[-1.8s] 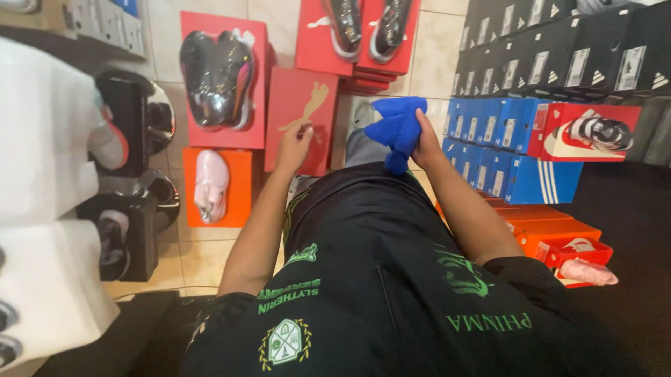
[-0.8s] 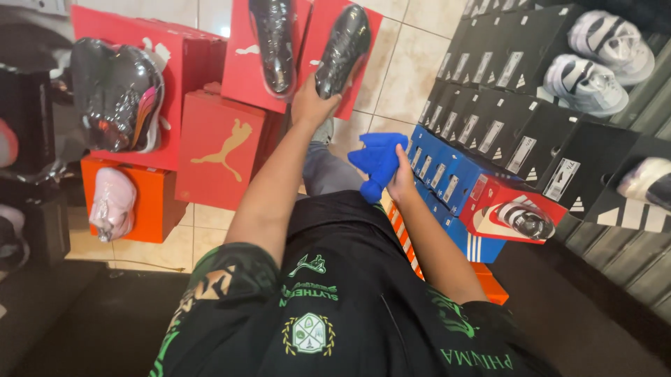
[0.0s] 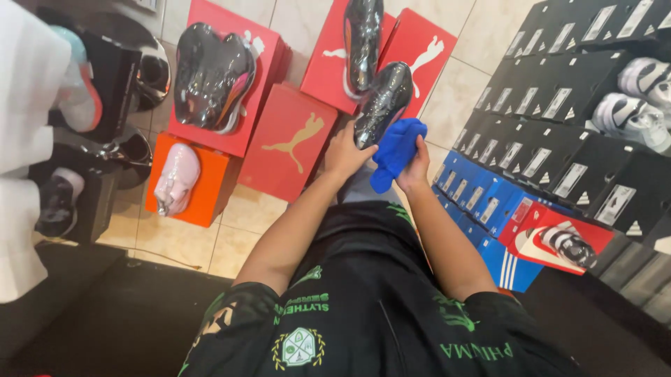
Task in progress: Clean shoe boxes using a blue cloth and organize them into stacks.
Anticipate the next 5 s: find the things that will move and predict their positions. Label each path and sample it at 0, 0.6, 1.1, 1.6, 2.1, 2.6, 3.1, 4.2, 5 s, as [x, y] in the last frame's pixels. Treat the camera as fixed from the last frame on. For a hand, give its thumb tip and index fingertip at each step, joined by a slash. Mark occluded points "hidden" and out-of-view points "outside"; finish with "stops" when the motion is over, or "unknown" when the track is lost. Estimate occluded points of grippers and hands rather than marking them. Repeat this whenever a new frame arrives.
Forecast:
blue cloth: [397, 150] [404, 127] [413, 96] [427, 97] [510, 68] [506, 86] [523, 149] [275, 162] [251, 129]
black shoe wrapped in plastic: [383, 103] [390, 86] [364, 42] stops
red Puma shoe box with white logo: [415, 61] [415, 61] [415, 61] [415, 61] [432, 88] [437, 105] [458, 126] [289, 162] [273, 168]
left hand: [379, 149]/[355, 121] [394, 128]/[367, 106] [383, 38]/[363, 10] [378, 49]/[369, 29] [421, 105]/[406, 110] [417, 115]/[409, 118] [438, 136]/[398, 109] [250, 185]/[236, 182] [225, 206]/[227, 190]
right hand: [419, 132]/[400, 129] [421, 111]/[407, 110] [430, 82]/[415, 80] [445, 86]/[430, 85] [526, 46]/[521, 45] [517, 73]/[508, 72] [546, 140]/[534, 127] [281, 196]/[269, 162] [261, 163]/[244, 132]

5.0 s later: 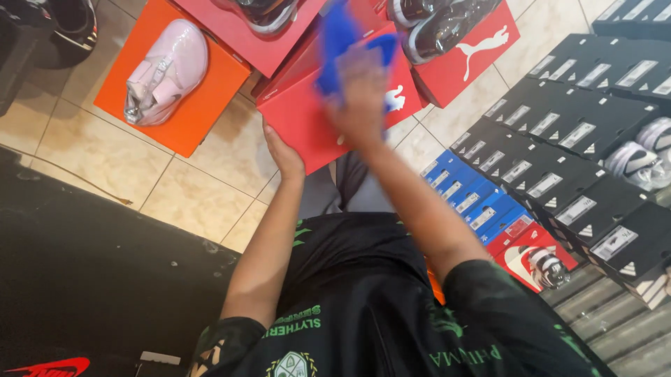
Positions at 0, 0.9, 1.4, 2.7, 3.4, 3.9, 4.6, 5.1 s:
blue cloth: [348, 54] [395, 52] [390, 56] [376, 147] [362, 127] [379, 111] [271, 67] [307, 47]
red Puma shoe box with white logo: [335, 107] [335, 102] [327, 95] [346, 93] [338, 91] [333, 84] [334, 91] [325, 90]
left hand: [266, 127]/[266, 106] [247, 118]/[252, 106] [259, 108]/[240, 96] [286, 91]/[257, 84] [286, 88]/[255, 81] [281, 84]/[249, 76] [286, 92]/[249, 83] [272, 91]/[247, 86]
right hand: [335, 97]/[341, 55] [366, 90]/[386, 53] [381, 64]/[408, 36] [393, 117]/[370, 124] [358, 101]/[337, 92] [373, 86]/[351, 83] [268, 71]/[273, 48] [299, 38]/[329, 37]

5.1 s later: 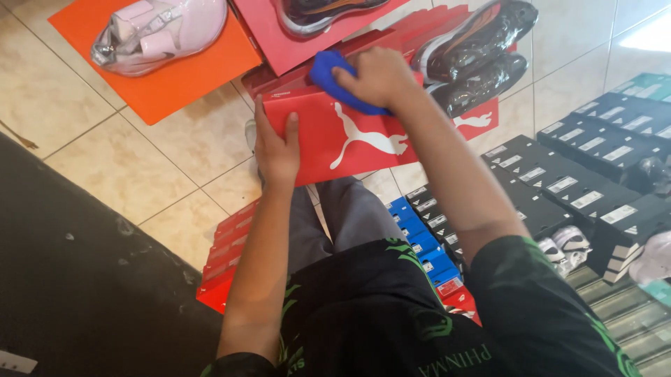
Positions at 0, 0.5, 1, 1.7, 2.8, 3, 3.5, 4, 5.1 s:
blue cloth: [338, 81] [348, 77] [259, 96] [310, 123] [285, 123] [301, 173] [303, 150] [408, 131] [428, 145]
red Puma shoe box with white logo: [344, 128] [344, 129] [353, 130] [359, 134] [357, 134] [358, 133] [362, 140] [375, 153] [370, 152]
left hand: [291, 114]/[258, 97] [292, 112]/[259, 95] [289, 123]/[258, 100] [352, 163]/[350, 136] [285, 127]/[267, 107] [296, 168]/[280, 147] [317, 161]/[283, 142] [371, 165]/[363, 145] [335, 140]/[302, 121]
right hand: [335, 71]/[360, 79] [347, 69]/[360, 73] [258, 95]/[272, 80] [369, 123]/[369, 93] [341, 125]/[360, 82] [342, 125]/[362, 83] [347, 136]/[373, 90] [403, 183]/[392, 163] [425, 162]/[425, 139]

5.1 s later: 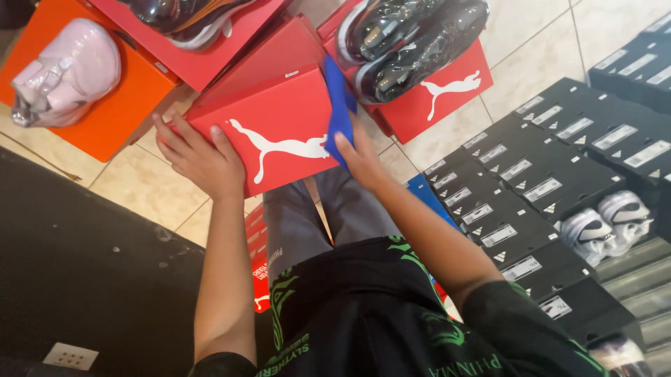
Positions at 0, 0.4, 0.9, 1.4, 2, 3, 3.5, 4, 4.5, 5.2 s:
blue cloth: [339, 110] [330, 98] [319, 63] [382, 129] [267, 204] [241, 198] [236, 199] [226, 211] [221, 210] [273, 158]
red Puma shoe box with white logo: [270, 131] [271, 134] [267, 134] [268, 165] [251, 176] [238, 167] [235, 160] [240, 152] [236, 150] [232, 157]
left hand: [214, 125]/[173, 110] [214, 125]/[173, 110] [217, 122]/[167, 108] [151, 198]/[142, 177] [214, 239]/[209, 217] [204, 220]/[195, 198] [204, 215]/[196, 195] [208, 208]/[199, 190] [205, 207]/[196, 190] [203, 211]/[188, 192]
right hand: [334, 132]/[338, 104] [322, 120]/[333, 89] [314, 61]/[317, 51] [390, 122]/[379, 115] [265, 217]/[258, 184] [249, 225]/[233, 193] [249, 225]/[232, 198] [236, 239]/[221, 214] [231, 237]/[212, 218] [279, 181]/[270, 159]

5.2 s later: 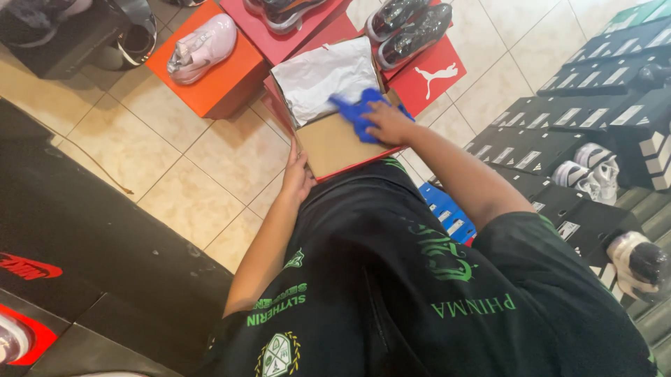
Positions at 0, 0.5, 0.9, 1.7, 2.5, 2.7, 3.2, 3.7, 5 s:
blue cloth: [363, 113] [344, 132] [325, 140] [424, 53] [428, 101] [435, 101] [435, 97] [446, 101] [365, 133]
red Puma shoe box with white logo: [335, 108] [337, 107] [341, 107] [335, 94] [356, 96] [358, 97] [364, 100] [375, 121] [358, 131]
left hand: [305, 151]/[293, 140] [303, 150]/[291, 141] [304, 147]/[290, 139] [295, 113]/[297, 116] [328, 122]/[310, 119] [343, 131]/[298, 148] [362, 144]/[311, 178] [345, 177]/[316, 180] [360, 125]/[359, 137]
right hand: [365, 132]/[359, 117] [352, 151]/[341, 140] [330, 163]/[321, 152] [432, 30]/[411, 31] [402, 82]/[397, 83] [412, 85]/[408, 84] [413, 84]/[403, 84] [414, 94]/[408, 98] [357, 136]/[358, 133]

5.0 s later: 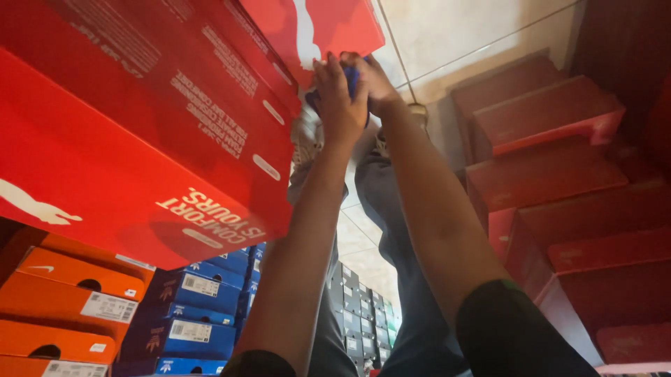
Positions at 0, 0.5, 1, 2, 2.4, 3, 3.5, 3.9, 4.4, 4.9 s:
blue cloth: [346, 82] [386, 96] [371, 89] [369, 228] [374, 248] [374, 270] [363, 265] [367, 303] [468, 327] [505, 326]
red Puma shoe box with white logo: [318, 29] [320, 37] [317, 34] outside stops
red Puma shoe box with white logo: outside outside outside outside outside outside [377, 247] [389, 283] [514, 301] [518, 270]
left hand: [363, 77]/[331, 55] [361, 83]/[327, 84] [363, 85]/[324, 78] [359, 251]/[351, 226] [405, 297]/[406, 285] [387, 249]/[381, 227] [388, 236]/[379, 226] [411, 276]/[410, 259] [558, 295]/[553, 275] [564, 260]/[560, 239]
right hand: [343, 60]/[348, 66] [381, 56]/[397, 36] [369, 49]/[375, 30] [400, 236]/[370, 207] [393, 261]/[377, 235] [378, 274]/[374, 271] [373, 263]/[364, 262] [375, 299]/[367, 293] [476, 326]/[468, 316] [507, 327]/[505, 325]

